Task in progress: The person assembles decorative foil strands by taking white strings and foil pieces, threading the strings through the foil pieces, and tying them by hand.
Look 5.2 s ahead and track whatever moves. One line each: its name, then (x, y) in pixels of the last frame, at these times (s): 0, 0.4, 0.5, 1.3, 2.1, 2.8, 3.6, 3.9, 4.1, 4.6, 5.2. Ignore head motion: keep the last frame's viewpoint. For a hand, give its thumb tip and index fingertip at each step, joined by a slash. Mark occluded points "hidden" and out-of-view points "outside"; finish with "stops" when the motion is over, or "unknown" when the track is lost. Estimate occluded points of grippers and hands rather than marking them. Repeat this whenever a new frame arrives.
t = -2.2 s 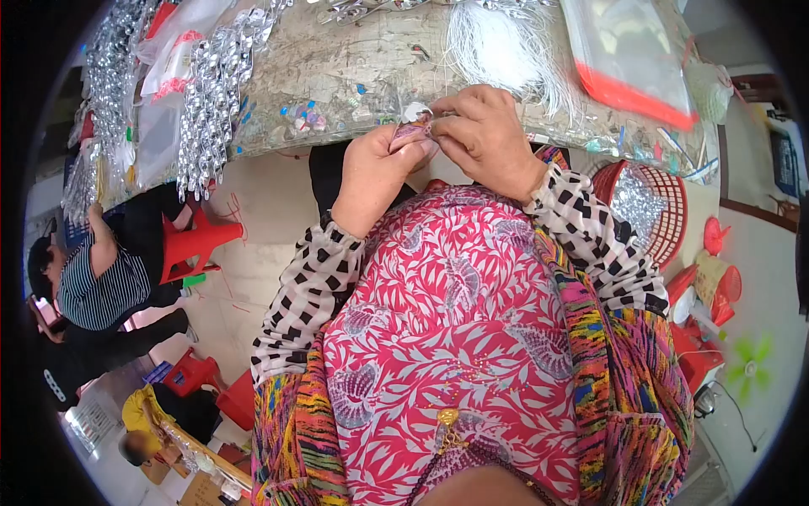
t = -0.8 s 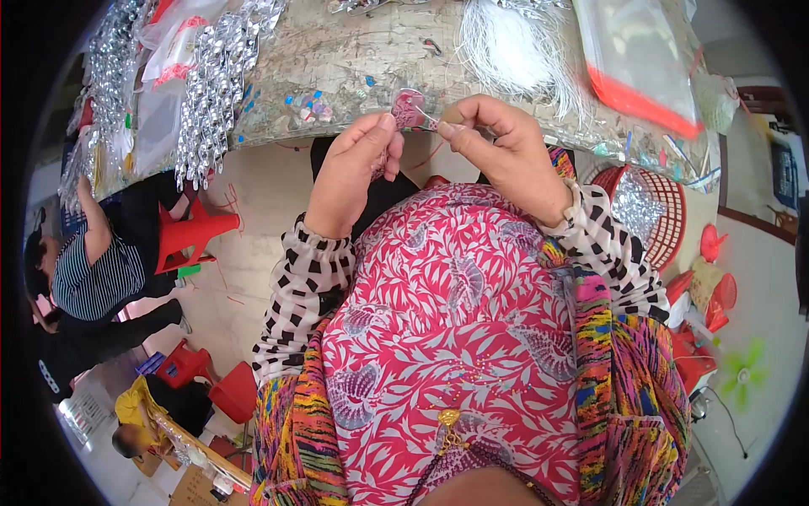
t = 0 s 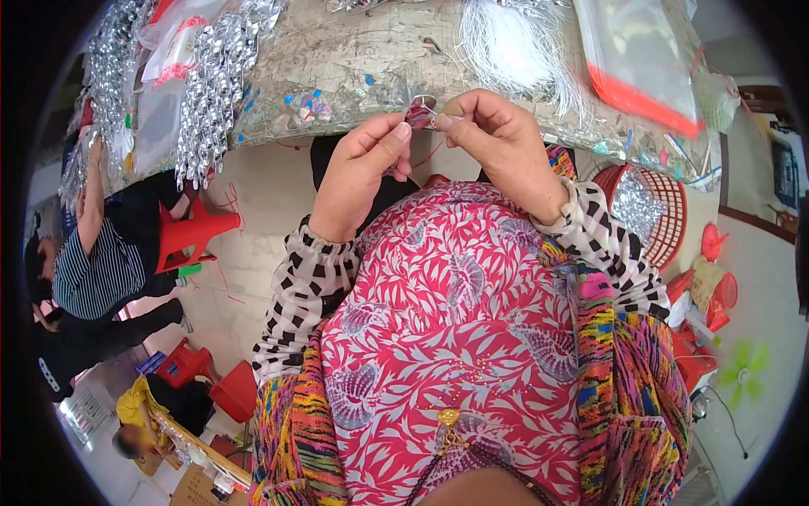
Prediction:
twisted silver foil strip: (415, 119) (419, 123) (420, 122) (409, 139) (397, 130) (407, 131) (418, 132) (414, 181) (400, 188) hidden hidden
white string: (431, 111) (432, 114) (434, 112) (443, 116) (438, 88) (432, 87) (453, 82) (438, 113) (437, 102) (456, 108) (454, 119)
left hand: (400, 129)/(417, 125) (419, 136)/(421, 109) (423, 139)/(424, 107) (421, 148)/(429, 121) (409, 137)/(411, 112) unknown
right hand: (444, 125)/(440, 121) (443, 120)/(441, 111) (445, 118)/(450, 99) (468, 116)/(455, 102) (462, 79)/(463, 73) (453, 66)/(457, 62) (485, 33)/(474, 36) (452, 74)/(434, 70) (451, 84)/(428, 77) (467, 92)/(446, 89) (485, 124)/(467, 109)

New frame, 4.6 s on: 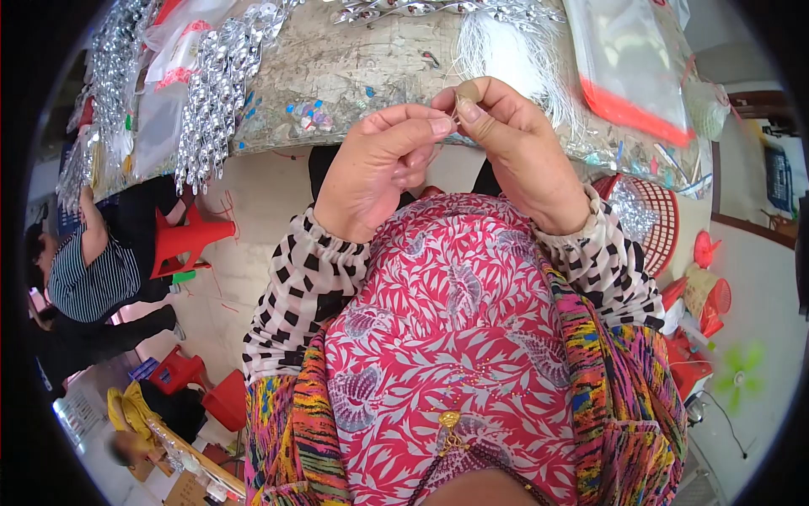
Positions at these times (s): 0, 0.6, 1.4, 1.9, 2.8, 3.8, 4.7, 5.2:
white string: (455, 120) (452, 131) (469, 131) (442, 133) (452, 166) (522, 115) (439, 161) hidden
left hand: (439, 123)/(447, 131) (441, 135)/(443, 135) (432, 134)/(436, 134) (432, 145)/(438, 143) (448, 175)/(450, 178) (451, 172)/(451, 172) (447, 181)/(438, 185) (348, 200)/(362, 202)
right hand: (467, 106)/(446, 103) (482, 136)/(465, 122) (526, 123)/(508, 131) (474, 171)/(446, 149) (460, 169)/(447, 145) (605, 69)/(621, 49) (564, 89)/(561, 62) (512, 62)/(510, 40)

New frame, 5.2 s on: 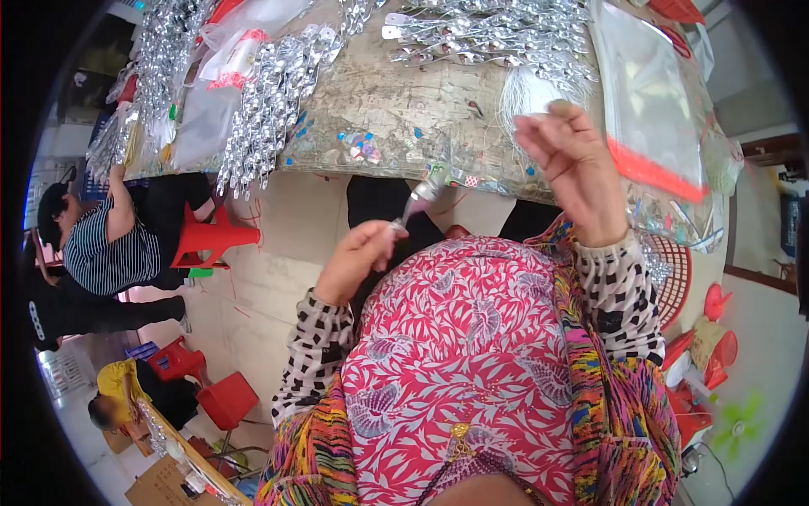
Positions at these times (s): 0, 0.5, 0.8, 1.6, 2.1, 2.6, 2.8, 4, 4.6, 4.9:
twisted silver foil strip: (417, 202) (243, 138) (242, 140) (249, 137) stops
twisted silver foil strip: hidden hidden hidden hidden (465, 59) (465, 59) (473, 59) (436, 127) (437, 164) (409, 184)
twisted silver foil strip: hidden hidden hidden hidden (489, 47) (489, 47) (489, 47) (482, 64) (483, 57) (473, 61)
left hand: (389, 231)/(401, 235) (257, 104)/(248, 95) (283, 96)/(265, 88) (306, 99)/(263, 80) (407, 97)/(403, 75) (420, 53)/(416, 47) (424, 43)/(422, 40) (355, 153)/(357, 153) (353, 155)/(353, 156) (335, 159)/(333, 162)
right hand: (551, 126)/(550, 105) (475, 162)/(464, 155) (477, 162)/(466, 159) (477, 165)/(466, 162) (478, 167)/(468, 163) (481, 167)/(472, 164) (481, 167)/(472, 163) (520, 80)/(523, 64) (565, 44)/(564, 22) (446, 225)/(449, 203)

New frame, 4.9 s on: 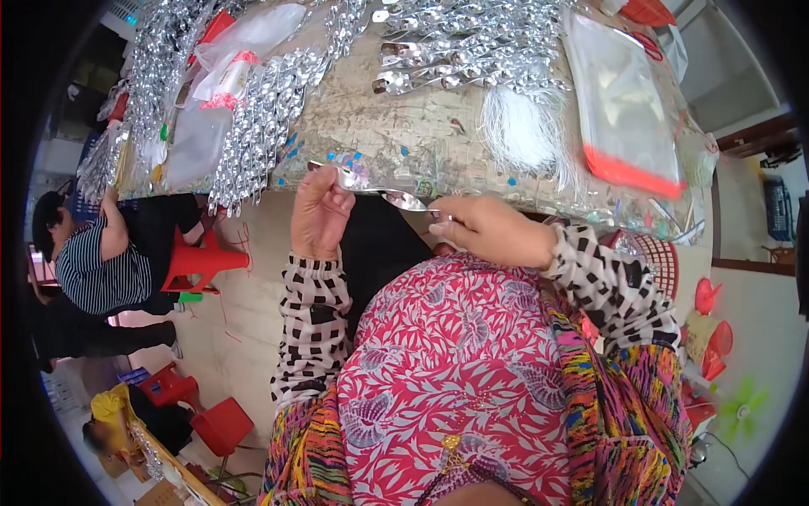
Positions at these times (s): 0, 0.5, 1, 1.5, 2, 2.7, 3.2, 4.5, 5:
twisted silver foil strip: (398, 199) (298, 203) (398, 147) (432, 126) (439, 116) (381, 130) (359, 192) (390, 172) (399, 171)
white string: hidden hidden hidden hidden (489, 135) (410, 149) (388, 143) (403, 151) (408, 162)
left hand: (328, 176)/(326, 179) (235, 163)/(256, 141) (415, 166)/(416, 166) (453, 144)/(448, 144) (462, 137)/(456, 137) (401, 152)/(402, 155) (355, 149)/(384, 152) (389, 165)/(398, 158) (396, 182)/(402, 159)
right hand: (436, 234)/(437, 215) (459, 165)/(457, 153) (485, 127)/(485, 123) (485, 134)/(481, 128) (490, 123)/(493, 120) (426, 149)/(421, 142) (402, 151)/(401, 151) (418, 164)/(415, 154) (411, 165)/(416, 139)

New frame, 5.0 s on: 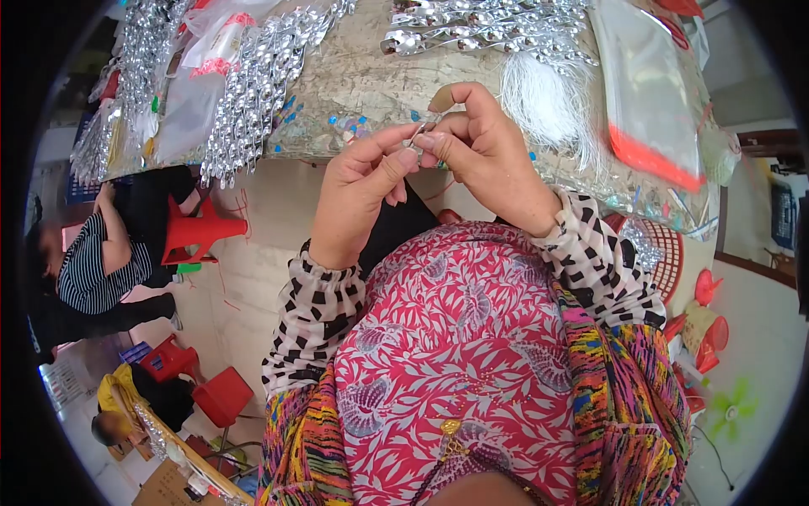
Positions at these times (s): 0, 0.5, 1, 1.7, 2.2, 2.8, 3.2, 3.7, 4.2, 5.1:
twisted silver foil strip: (411, 139) (381, 152) (327, 180) (333, 182) (334, 188) (405, 194) (411, 222) hidden hidden hidden
white string: (423, 130) (422, 122) (440, 107) (453, 126) (451, 132) (444, 160) (459, 166) (479, 163) (496, 170) (496, 179)
left hand: (410, 153)/(416, 126) (405, 152)/(410, 131) (402, 137)/(407, 117) (406, 145)/(413, 128) (408, 149)/(409, 134) (406, 195)/(417, 192) (446, 196)/(468, 189) (467, 169)/(472, 167) (477, 177)/(483, 174) (479, 186)/(484, 184)
right hand: (427, 135)/(434, 104) (437, 113)/(440, 112) (473, 98)/(471, 91) (482, 120)/(478, 115) (486, 124)/(475, 112) (502, 127)/(483, 112) (493, 169)/(476, 150) (505, 169)/(494, 150) (497, 187)/(488, 175) (504, 181)/(500, 177)

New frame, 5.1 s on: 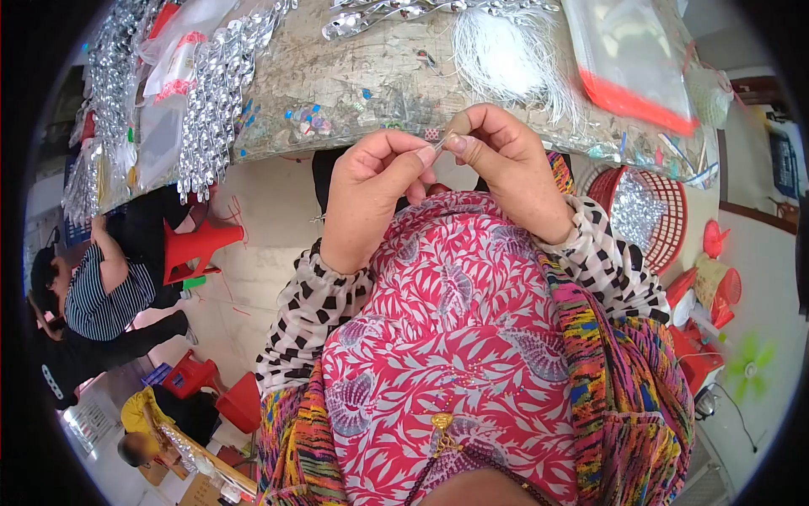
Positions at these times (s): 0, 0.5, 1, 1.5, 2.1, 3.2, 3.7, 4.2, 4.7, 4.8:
white string: (442, 142) (443, 140) (441, 157) (446, 164) (436, 131) (439, 183) (423, 154) (459, 125) (379, 191) (390, 190)
left hand: (423, 153)/(430, 150) (420, 154)/(427, 151) (429, 160)/(434, 158) (429, 167)/(432, 164) (414, 149)/(420, 140) (431, 183)/(434, 183) (412, 157)/(413, 156) (403, 196)/(406, 199) (377, 208)/(383, 213) (379, 208)/(384, 214)
right hand: (451, 142)/(448, 139) (478, 141)/(464, 115) (461, 158)/(453, 148) (456, 167)/(449, 169) (457, 152)/(441, 152) (445, 174)/(432, 153) (421, 158)/(418, 122) (530, 50)/(548, 27) outside (463, 503)/outside

